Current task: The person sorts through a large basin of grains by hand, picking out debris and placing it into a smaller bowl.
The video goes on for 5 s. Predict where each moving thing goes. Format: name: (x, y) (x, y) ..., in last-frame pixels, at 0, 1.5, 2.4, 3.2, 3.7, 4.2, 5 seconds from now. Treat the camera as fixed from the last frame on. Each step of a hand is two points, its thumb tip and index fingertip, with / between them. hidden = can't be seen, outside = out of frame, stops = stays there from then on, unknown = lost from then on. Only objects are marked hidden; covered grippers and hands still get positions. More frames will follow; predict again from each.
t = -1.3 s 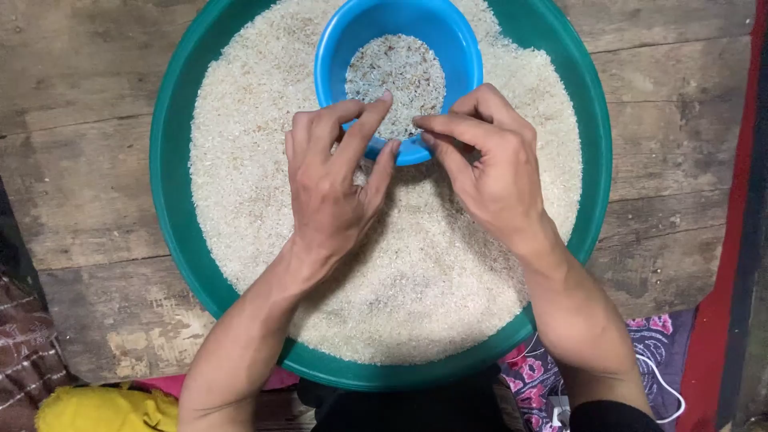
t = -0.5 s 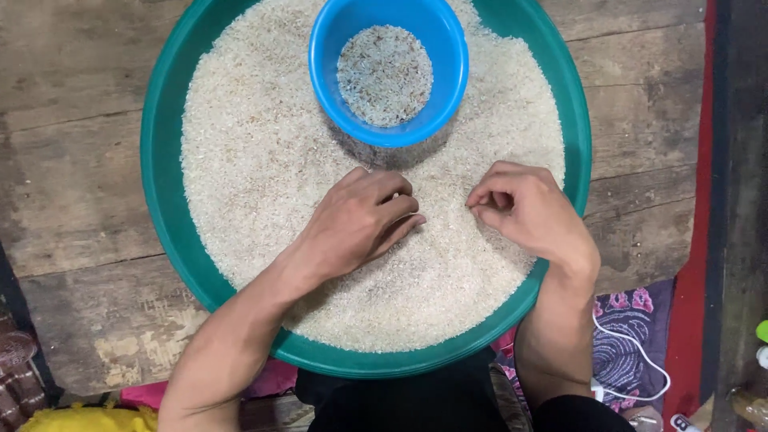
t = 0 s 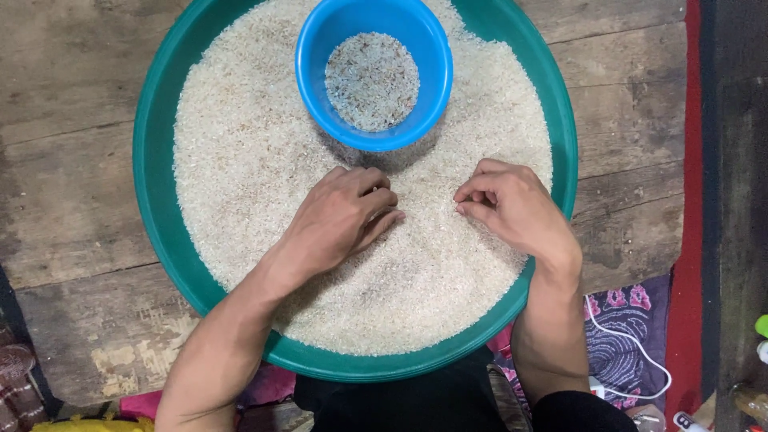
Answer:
left hand: (401, 213)/(394, 207) (430, 260)/(429, 245) (426, 249)/(428, 232) (418, 228)/(418, 211) (363, 167)/(357, 165) (323, 133)/(315, 128) (261, 194)/(254, 191)
right hand: (467, 212)/(460, 204) (484, 249)/(480, 243) (486, 253)/(479, 246) (493, 228)/(490, 225) (435, 93)/(429, 88) (438, 114)/(440, 101) (402, 216)/(400, 212)

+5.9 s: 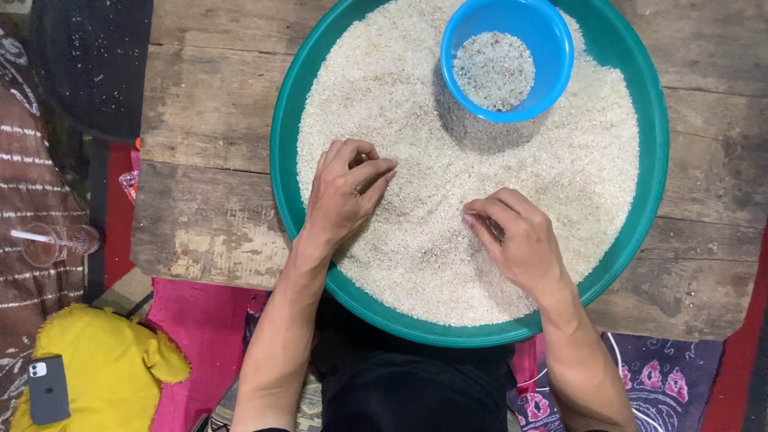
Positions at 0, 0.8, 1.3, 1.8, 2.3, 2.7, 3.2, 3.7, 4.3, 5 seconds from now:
left hand: (394, 170)/(395, 167) (386, 167)/(385, 169) (419, 160)/(422, 158) (473, 107)/(467, 104) (433, 157)/(434, 143) (420, 158)/(424, 142) (399, 170)/(401, 159) (406, 233)/(413, 208) (416, 213)/(419, 200) (412, 214)/(419, 196)
right hand: (469, 215)/(468, 211) (419, 209)/(423, 205) (490, 156)/(486, 154) (510, 104)/(519, 103) (419, 235)/(424, 231) (419, 232)/(420, 229) (453, 172)/(457, 167) (513, 97)/(524, 90) (451, 241)/(447, 236) (440, 245)/(445, 248)

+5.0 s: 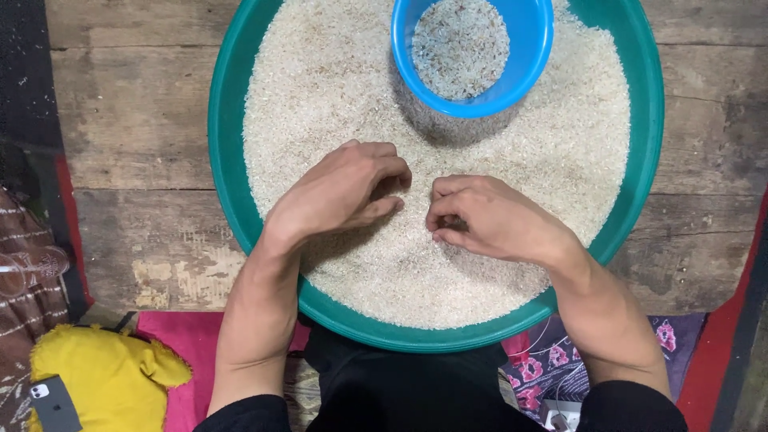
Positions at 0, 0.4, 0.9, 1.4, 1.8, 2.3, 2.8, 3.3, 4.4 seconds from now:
left hand: (397, 202)/(406, 179) (416, 221)/(424, 203) (417, 235)/(419, 225) (450, 106)/(438, 106) (443, 85)/(426, 83) (426, 101)/(423, 98) (426, 115)/(421, 86) (421, 121)/(413, 105) (448, 160)/(451, 155)
right hand: (432, 233)/(438, 235) (473, 141)/(481, 132) (504, 56)/(510, 48) (489, 128)/(501, 116) (505, 131)/(511, 117) (435, 174)/(433, 170) (435, 178)/(429, 168) (440, 165)/(437, 155) (529, 76)/(529, 70)

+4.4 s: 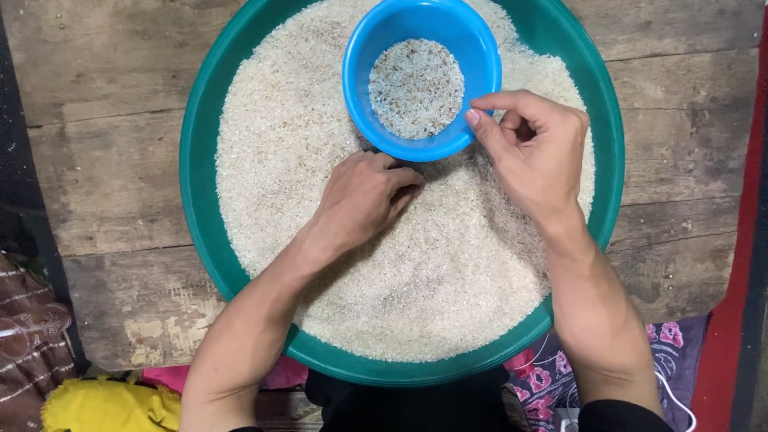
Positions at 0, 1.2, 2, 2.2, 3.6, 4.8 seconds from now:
heap of white rice grains: (406, 178) (406, 178) (406, 178) (406, 178) (411, 162) (409, 173)
left hand: (413, 193)/(417, 187) (404, 163)/(407, 151) (416, 196)/(403, 188) (397, 214)/(393, 191) (416, 284)/(404, 217) (372, 197)/(371, 185)
right hand: (472, 113)/(471, 108) (445, 213)/(442, 210) (471, 110)/(472, 99) (498, 112)/(515, 110) (415, 284)/(432, 217) (427, 210)/(415, 196)

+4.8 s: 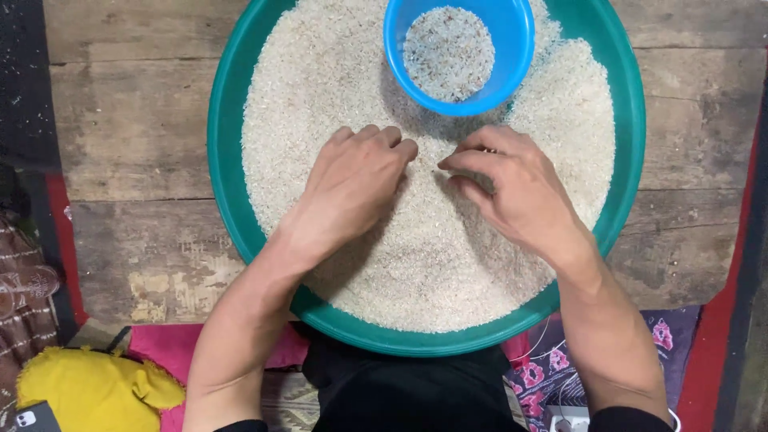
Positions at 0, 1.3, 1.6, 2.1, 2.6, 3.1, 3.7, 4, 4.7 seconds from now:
left hand: (401, 169)/(400, 159) (445, 76)/(448, 48) (462, 121)/(459, 94) (438, 184)/(437, 173) (440, 172)/(430, 173) (456, 187)/(463, 185) (462, 178)/(463, 153) (446, 194)/(467, 126) (453, 200)/(463, 191)
right hand: (456, 184)/(445, 169) (521, 79)/(524, 46) (526, 94)/(512, 75) (481, 203)/(478, 193) (471, 191)/(472, 186) (472, 189)/(486, 194) (519, 167)/(499, 126) (565, 162)/(562, 96) (500, 222)/(494, 212)

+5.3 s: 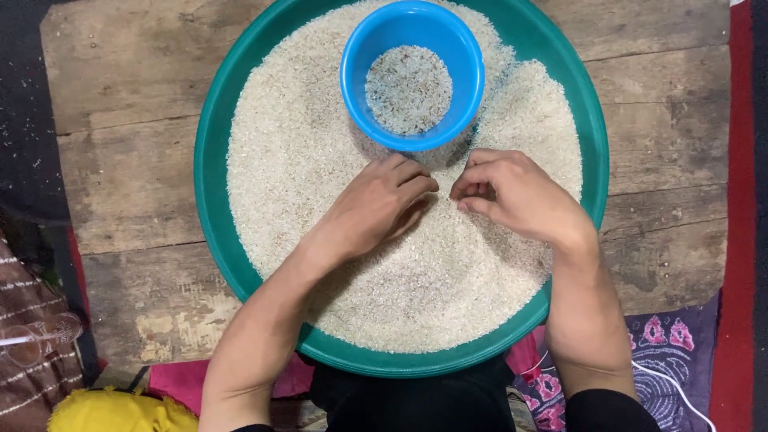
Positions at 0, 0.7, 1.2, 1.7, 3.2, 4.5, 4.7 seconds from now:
left hand: (425, 203)/(433, 191) (439, 215)/(437, 209) (439, 222)/(438, 214) (442, 221)/(440, 215) (408, 142)/(399, 140) (412, 177)/(404, 171) (428, 187)/(421, 184)
right hand: (465, 207)/(464, 202) (456, 197)/(458, 193) (459, 188)/(457, 182) (459, 184)/(456, 183) (459, 215)/(453, 199) (441, 145)/(447, 137) (426, 120)/(419, 109)

